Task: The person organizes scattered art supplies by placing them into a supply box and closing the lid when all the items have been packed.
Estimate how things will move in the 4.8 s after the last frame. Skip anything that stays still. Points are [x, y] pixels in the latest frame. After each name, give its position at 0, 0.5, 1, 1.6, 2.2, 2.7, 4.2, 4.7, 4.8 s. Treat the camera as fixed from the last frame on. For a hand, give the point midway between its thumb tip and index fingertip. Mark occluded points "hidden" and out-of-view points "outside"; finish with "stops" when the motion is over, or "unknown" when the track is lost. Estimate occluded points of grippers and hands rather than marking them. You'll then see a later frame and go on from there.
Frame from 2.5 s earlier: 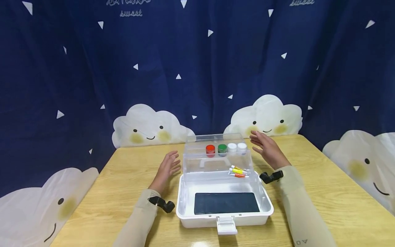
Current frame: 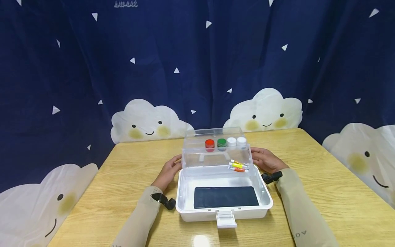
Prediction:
left hand: [186, 158] [185, 156] [184, 153] [184, 152] [182, 149] [181, 146] [176, 141] stops
right hand: [248, 151] [249, 148] [250, 144] [252, 141] [250, 138] [250, 136] [254, 131] stops

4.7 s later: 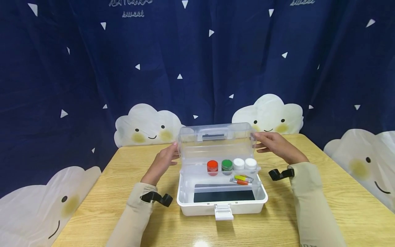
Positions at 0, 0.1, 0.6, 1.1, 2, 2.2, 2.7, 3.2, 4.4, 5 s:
left hand: [181, 144] [181, 144] [181, 144] [183, 141] [187, 147] [187, 148] stops
right hand: [254, 136] [253, 136] [251, 138] [249, 138] [250, 144] [250, 145] [250, 146] [251, 147] [249, 146] [247, 146]

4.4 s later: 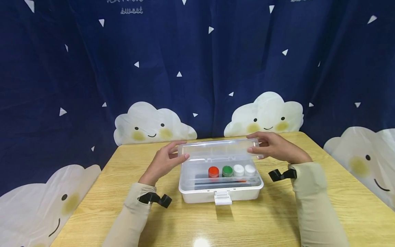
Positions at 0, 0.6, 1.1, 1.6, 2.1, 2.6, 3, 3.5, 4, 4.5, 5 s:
white plastic supply box with clear lid: [220, 171] [218, 166] [218, 164] [218, 163] [218, 163] [218, 163] [218, 163] [218, 160] stops

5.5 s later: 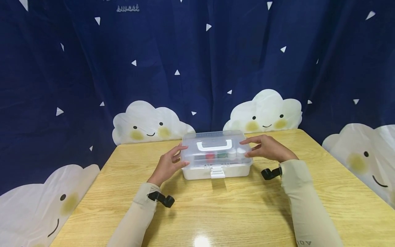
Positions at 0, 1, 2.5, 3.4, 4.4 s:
left hand: [189, 155] [195, 151] [216, 165] [210, 162] [208, 158]
right hand: [245, 149] [239, 145] [219, 164] [220, 162] [219, 157]

